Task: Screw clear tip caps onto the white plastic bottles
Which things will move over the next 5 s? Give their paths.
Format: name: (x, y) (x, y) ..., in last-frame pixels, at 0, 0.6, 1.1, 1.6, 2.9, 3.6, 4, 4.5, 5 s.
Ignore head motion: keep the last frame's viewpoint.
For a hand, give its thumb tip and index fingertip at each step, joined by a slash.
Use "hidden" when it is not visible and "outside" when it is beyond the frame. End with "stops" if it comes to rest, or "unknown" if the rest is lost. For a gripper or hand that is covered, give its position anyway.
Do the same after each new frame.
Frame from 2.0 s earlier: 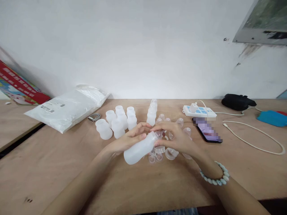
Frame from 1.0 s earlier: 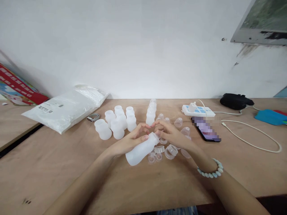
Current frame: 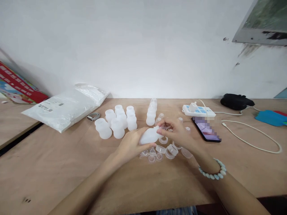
white plastic bottle: (148, 137) (148, 136) (147, 132) (145, 130) (154, 98) (150, 117) stops
clear screw collar with teat: (158, 131) (158, 128) (156, 126) (153, 122) (167, 87) (156, 98) (151, 103) (152, 107) (152, 107)
clear dome cap: hidden hidden hidden (173, 122) (174, 81) (159, 95) (151, 101) (152, 105) (152, 105)
clear screw collar ring: (163, 140) (163, 140) (163, 140) (163, 140) (163, 140) (163, 140) (163, 140) (163, 140) (162, 132)
left hand: (157, 144)/(153, 135) (158, 141)/(151, 137) (151, 135)/(146, 129) (152, 134)/(146, 129) (152, 140)/(139, 118) (143, 134)/(140, 121) (125, 121)/(119, 115) (132, 124)/(129, 120) (152, 144)/(153, 146)
right hand: (156, 130)/(157, 129) (152, 131)/(160, 131) (151, 129)/(155, 127) (172, 128)/(171, 122) (160, 93)/(163, 84) (145, 110)/(142, 105) (148, 102)/(147, 100) (164, 136)/(163, 136) (162, 136)/(164, 133)

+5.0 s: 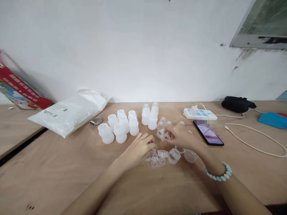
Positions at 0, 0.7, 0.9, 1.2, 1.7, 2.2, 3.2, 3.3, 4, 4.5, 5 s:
clear screw collar ring: (164, 136) (158, 131) (158, 131) (154, 136) (151, 140) (150, 139) (153, 140) (153, 141) (152, 141) (145, 133) (144, 132)
clear silicone teat: (152, 148) (148, 137) (148, 139) (151, 137) (151, 140) (151, 139) (156, 141) (156, 142) (157, 142) (149, 132) (147, 129)
left hand: (154, 149)/(156, 151) (148, 130)/(147, 134) (152, 134)/(149, 136) (156, 144)/(154, 137) (151, 146)/(152, 133) (153, 145)/(152, 134) (160, 149)/(158, 138) (161, 150)/(157, 139) (159, 150)/(156, 140) (151, 136)/(149, 128) (149, 135)/(146, 127)
right hand: (164, 140)/(166, 137) (160, 135)/(158, 128) (159, 135)/(157, 127) (155, 141)/(151, 133) (152, 144)/(148, 136) (151, 143)/(155, 139) (155, 143)/(162, 149) (156, 144)/(162, 150) (158, 143)/(165, 151) (167, 133)/(164, 128) (159, 132)/(156, 129)

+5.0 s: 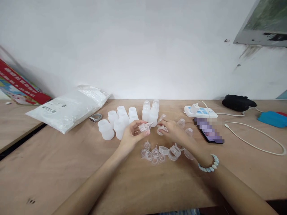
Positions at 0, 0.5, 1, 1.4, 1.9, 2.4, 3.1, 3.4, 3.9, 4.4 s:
clear screw collar ring: (144, 128) (128, 118) (134, 120) (148, 126) (148, 125) (155, 127) (161, 136) (162, 136) (164, 141) (164, 142)
clear silicone teat: (148, 126) (130, 114) (133, 117) (147, 123) (147, 121) (155, 123) (166, 134) (167, 133) (168, 139) (169, 140)
white plastic bottle: (134, 118) (131, 127) (140, 130) (161, 143) (159, 138) (155, 141) (155, 142) (151, 149) (152, 151) (153, 151)
left hand: (150, 131)/(146, 124) (132, 119)/(127, 112) (137, 122)/(134, 116) (147, 128)/(149, 123) (155, 137)/(151, 121) (161, 148)/(155, 121) (155, 153)/(155, 134) (157, 151)/(154, 140) (159, 152)/(158, 144) (161, 154)/(158, 145)
right hand: (159, 129)/(156, 126) (131, 126)/(133, 119) (141, 136)/(141, 126) (150, 144)/(148, 133) (151, 141)/(153, 130) (160, 134)/(155, 134) (162, 141)/(158, 127) (165, 142)/(161, 124) (163, 131)/(161, 130) (164, 130)/(161, 131)

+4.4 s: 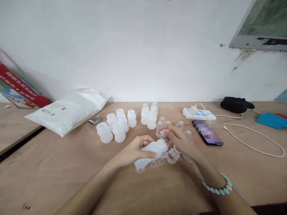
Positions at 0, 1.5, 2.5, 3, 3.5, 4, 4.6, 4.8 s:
clear screw collar ring: (163, 145) (151, 127) (151, 126) (155, 125) (155, 124) (154, 125) (155, 128) (153, 126)
clear silicone teat: (167, 143) (156, 124) (155, 122) (159, 122) (159, 120) (158, 120) (158, 123) (156, 122)
white plastic bottle: (148, 154) (143, 135) (143, 134) (146, 134) (147, 137) stops
clear dome cap: hidden (161, 123) (169, 110) (159, 121) (159, 120) (158, 120) (159, 123) (156, 122)
left hand: (160, 157)/(157, 148) (149, 139)/(146, 128) (149, 138)/(146, 127) (152, 138)/(148, 127) (152, 138)/(149, 127) (152, 137)/(149, 127) (154, 137)/(153, 129) (150, 135)/(149, 129)
right hand: (163, 133)/(160, 133) (167, 124)/(163, 125) (171, 109)/(170, 107) (160, 121)/(155, 114) (146, 143)/(161, 108) (141, 148)/(157, 113) (142, 145)/(158, 115) (142, 142)/(154, 115)

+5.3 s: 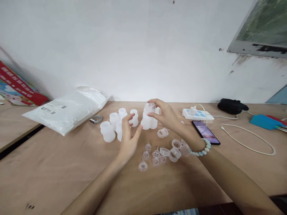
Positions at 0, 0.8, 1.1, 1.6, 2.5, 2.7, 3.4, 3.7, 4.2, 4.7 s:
clear screw collar ring: (165, 132) (165, 132) (165, 132) (164, 133) (154, 136) (154, 136) (152, 137) (152, 137) (153, 138) (154, 134)
clear silicone teat: (148, 147) (148, 147) (148, 147) (148, 146) (154, 137) (154, 137) (154, 137) (154, 138) (154, 139) (155, 137)
left hand: (141, 125)/(136, 116) (129, 124)/(126, 117) (135, 124)/(136, 122) (146, 149)/(152, 146) (152, 143)/(154, 134) (152, 138)/(154, 133) (153, 133)/(152, 132) (154, 134)/(153, 133) (156, 137)/(155, 135) (159, 141)/(156, 132)
right hand: (148, 114)/(147, 105) (141, 111)/(141, 106) (153, 116)/(150, 119) (168, 135)/(162, 130) (153, 141)/(149, 132) (154, 140)/(149, 132) (152, 143)/(158, 140) (151, 142)/(159, 142) (152, 140)/(160, 144) (155, 136)/(161, 142)

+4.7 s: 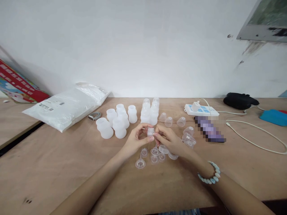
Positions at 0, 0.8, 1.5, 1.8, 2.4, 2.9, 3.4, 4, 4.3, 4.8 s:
clear screw collar ring: (151, 131) (150, 133) (150, 133) (150, 132) (159, 127) (164, 123) (159, 125) (155, 129) stops
clear silicone teat: (152, 134) (154, 134) (155, 133) (155, 132) (162, 127) (168, 122) (163, 124) (156, 126) stops
white plastic bottle: (132, 114) (132, 114) (132, 114) (132, 114) (132, 114) (141, 109) (153, 136) stops
left hand: (157, 138)/(154, 129) (157, 139)/(157, 132) (160, 139)/(156, 134) (158, 137)/(156, 134) (133, 115)/(132, 108) (146, 111)/(144, 100) (159, 140)/(160, 130) (160, 140)/(163, 126) stops
right hand: (153, 133)/(159, 140) (155, 132)/(160, 140) (156, 130)/(162, 139) (150, 142)/(149, 129) (156, 132)/(156, 124) (161, 126)/(161, 120) (159, 131)/(159, 119) (157, 133)/(158, 120) (156, 133)/(158, 121) (155, 134)/(159, 124)

